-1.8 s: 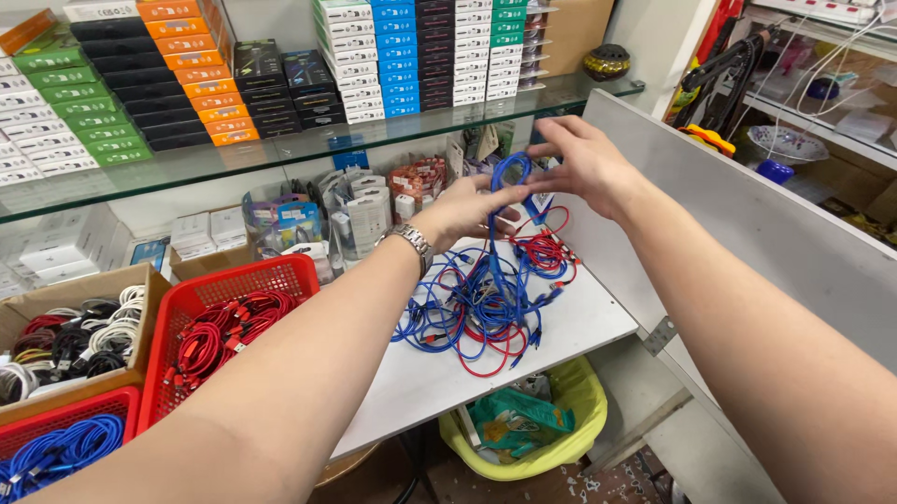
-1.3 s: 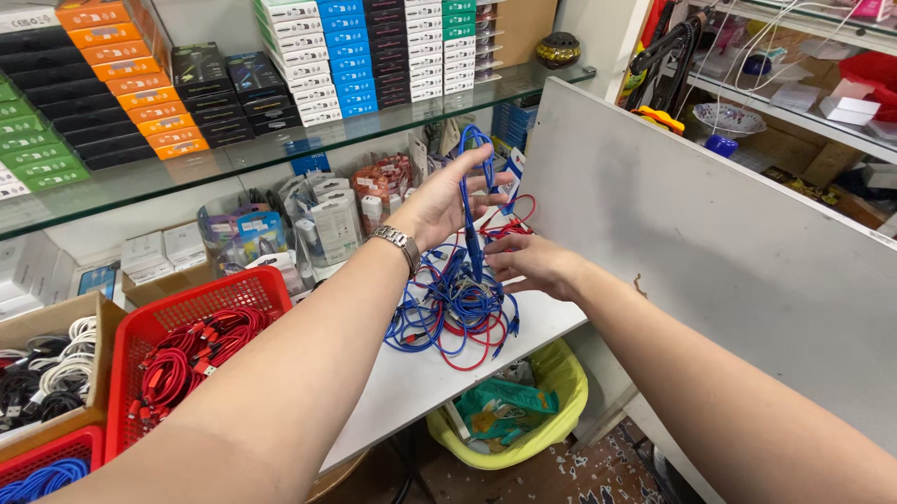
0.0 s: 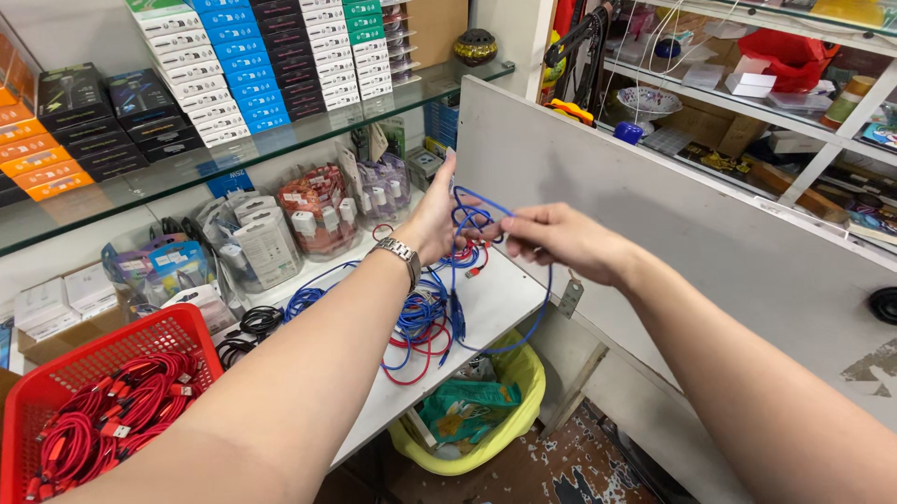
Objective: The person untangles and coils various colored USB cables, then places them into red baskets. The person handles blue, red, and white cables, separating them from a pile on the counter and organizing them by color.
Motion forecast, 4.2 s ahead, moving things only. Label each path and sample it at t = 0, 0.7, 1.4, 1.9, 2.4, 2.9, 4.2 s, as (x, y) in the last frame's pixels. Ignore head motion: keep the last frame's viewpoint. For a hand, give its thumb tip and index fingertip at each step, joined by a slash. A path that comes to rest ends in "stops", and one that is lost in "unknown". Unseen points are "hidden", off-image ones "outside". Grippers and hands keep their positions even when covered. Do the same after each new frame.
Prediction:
blue braided multi-head USB cable: (479, 245) (500, 247) (521, 239) (493, 201) (522, 220) (508, 191) (528, 207)
left hand: (453, 155)/(482, 204) (517, 216)/(520, 249) (472, 248)/(469, 259) (476, 149)/(479, 160) (507, 211)/(507, 220) (458, 200)/(459, 220) (509, 165)/(529, 181)
right hand: (506, 223)/(489, 239) (541, 215)/(521, 219) (598, 212)/(580, 219) (531, 261)/(525, 285) (547, 220)/(528, 235) (602, 170)/(590, 185) (563, 217)/(552, 224)

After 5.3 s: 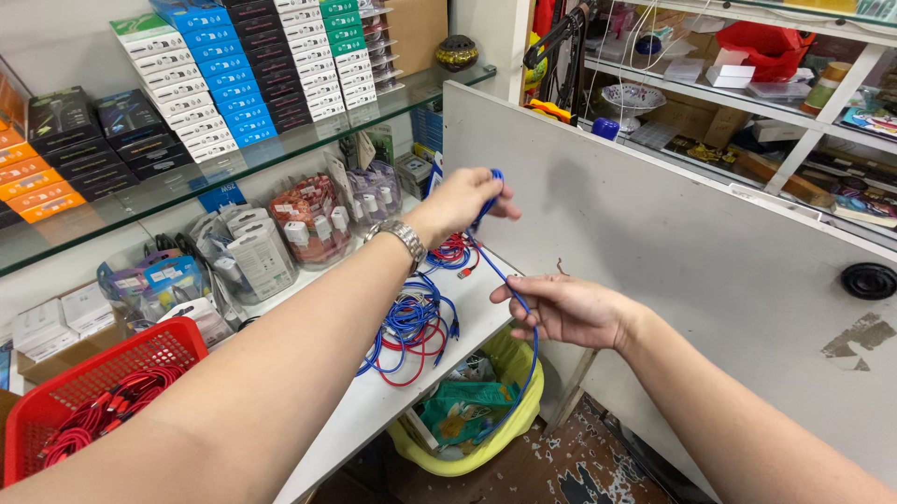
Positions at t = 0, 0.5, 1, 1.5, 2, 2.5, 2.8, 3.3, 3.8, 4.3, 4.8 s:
blue braided multi-head USB cable: (488, 210) (541, 216) (477, 252) (451, 184) (414, 241) (358, 225) (348, 240) (354, 235) (325, 282) (170, 363) outside
left hand: (504, 176)/(512, 192) (520, 170)/(536, 183) (495, 240)/(484, 262) (460, 162)/(470, 170) (402, 216)/(415, 237) (340, 188)/(357, 189) (347, 219)/(361, 226) (365, 217)/(364, 237) (328, 295)/(318, 272) (157, 351)/(140, 346) outside
right hand: (517, 281)/(499, 299) (570, 221)/(554, 229) (539, 245)/(527, 256) (466, 274)/(448, 283) (472, 208)/(469, 214) (386, 260)/(378, 265) (361, 241)/(361, 239) (370, 231)/(356, 233) (326, 281)/(313, 273) (172, 343)/(160, 343) outside

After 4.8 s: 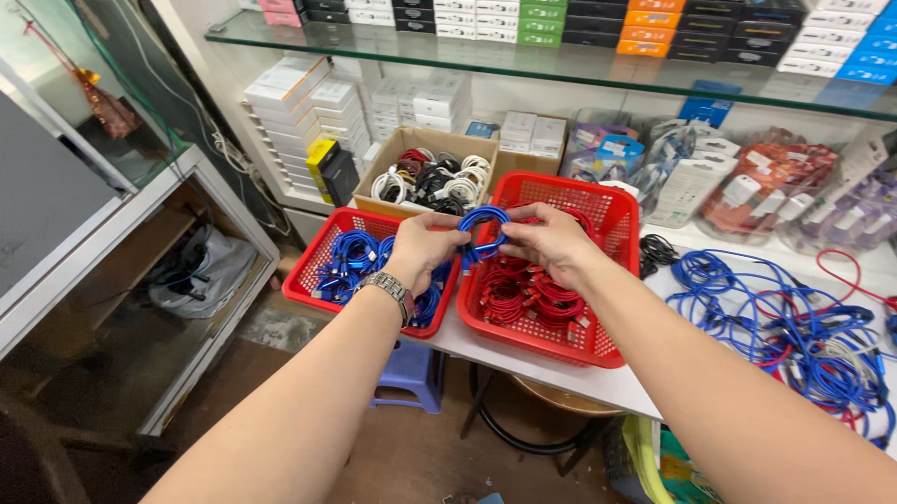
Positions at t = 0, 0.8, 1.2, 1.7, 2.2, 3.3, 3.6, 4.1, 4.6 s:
blue braided multi-head USB cable: (482, 232) (361, 254) (378, 250) hidden hidden hidden hidden hidden hidden
beige-white USB cable: (652, 323) (652, 323) (652, 323) (652, 323) (652, 323) (894, 250) outside outside outside
left hand: (470, 236)/(463, 223) (321, 268)/(320, 265) (357, 226)/(352, 222) (535, 202)/(532, 201) (672, 256)/(665, 257) (889, 241)/(875, 252) outside outside outside
right hand: (508, 227)/(509, 218) (370, 273)/(362, 259) (379, 246)/(375, 232) (546, 216)/(542, 208) (669, 312)/(652, 304) outside outside outside outside

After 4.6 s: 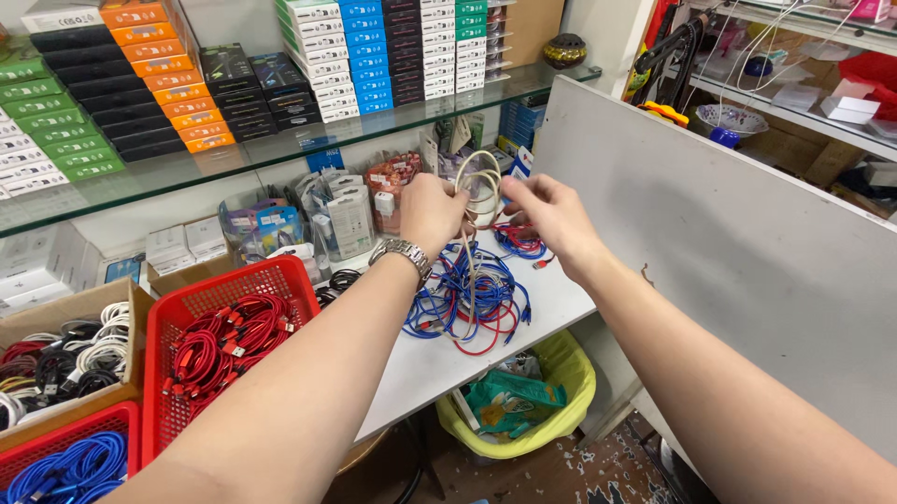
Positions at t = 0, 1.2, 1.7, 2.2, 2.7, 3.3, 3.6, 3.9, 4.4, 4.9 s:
beige-white USB cable: (476, 196) (607, 246) (565, 218) (529, 216) (515, 220) (502, 192) (533, 173) (525, 166) (477, 189) (512, 179)
left hand: (467, 193)/(465, 206) (539, 178)/(550, 202) (546, 198)/(549, 209) (448, 136)/(460, 144) (383, 137)/(397, 139) (486, 154)/(498, 168) (455, 167)/(465, 184) (475, 160)/(496, 173) (450, 100)/(475, 107) (484, 161)/(503, 182)
right hand: (510, 189)/(508, 210) (590, 156)/(576, 165) (597, 165)/(585, 166) (554, 216)/(552, 234) (575, 255)/(591, 276) (514, 175)/(502, 180) (560, 146)/(547, 157) (552, 133)/(544, 138) (483, 208)/(473, 227) (534, 117)/(527, 128)

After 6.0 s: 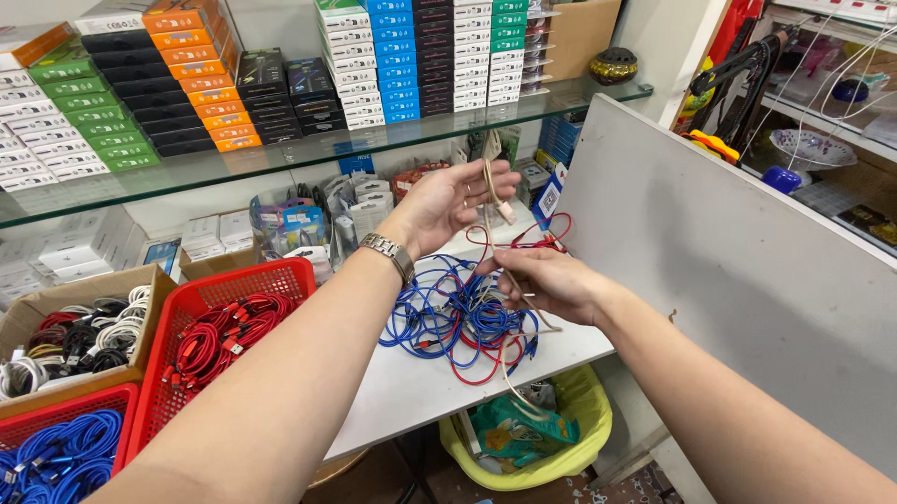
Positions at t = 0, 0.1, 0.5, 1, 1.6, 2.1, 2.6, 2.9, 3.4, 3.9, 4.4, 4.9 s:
beige-white USB cable: (493, 210) (488, 211) (520, 229) (493, 218) (509, 177) (514, 232) (500, 218) (519, 228) (533, 224) (548, 222) (544, 197) (538, 200)
left hand: (477, 160)/(504, 168) (482, 176)/(502, 189) (521, 208)/(540, 227) (492, 207)/(490, 219) (489, 154)/(519, 155) (518, 203)/(533, 234) (510, 179)/(522, 197) (525, 202)/(534, 227) (535, 205)/(538, 215) (534, 218)/(543, 223) (541, 194)/(541, 197) (539, 203)/(536, 210)
right hand: (505, 253)/(490, 271) (503, 251)/(488, 270) (561, 194)/(553, 203) (522, 239)/(510, 252) (509, 250)/(495, 267) (559, 202)/(557, 212) (504, 258)/(492, 267) (552, 199)/(550, 214) (546, 220)/(536, 227) (580, 209)/(561, 206) (554, 225)/(554, 220) (535, 227)/(542, 210)

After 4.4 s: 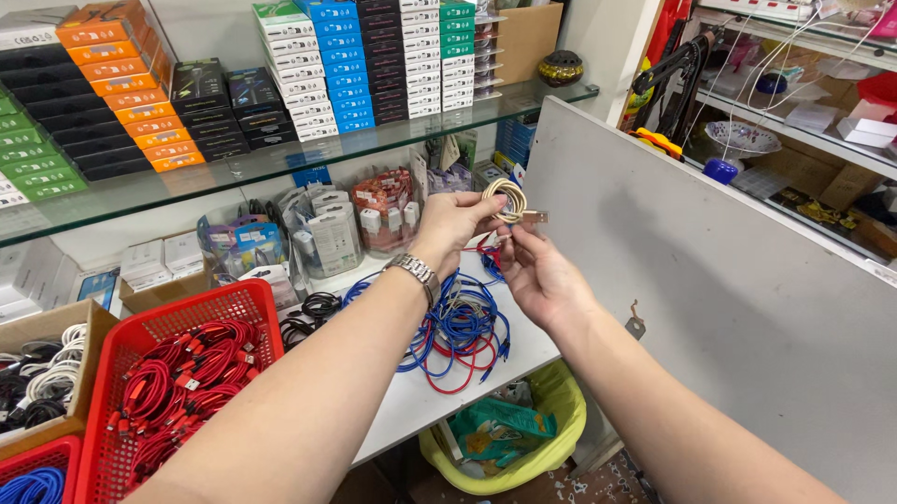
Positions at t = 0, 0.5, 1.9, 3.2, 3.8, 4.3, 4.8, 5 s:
beige-white USB cable: (506, 202) (501, 204) (512, 213) (341, 262) (90, 303) (29, 336) (13, 341) (6, 344)
left hand: (503, 198)/(504, 202) (502, 208)/(499, 214) (510, 214)/(508, 218) (318, 258)/(325, 256) (92, 302)/(95, 303) (36, 337)/(40, 342) (79, 289)/(83, 284) (167, 270)/(170, 269)
right hand: (518, 229)/(517, 223) (499, 232)/(505, 215) (516, 211)/(509, 190) (364, 255)/(363, 250) (143, 299)/(153, 292) (71, 334)/(65, 318) (102, 314)/(118, 304) (173, 290)/(182, 284)

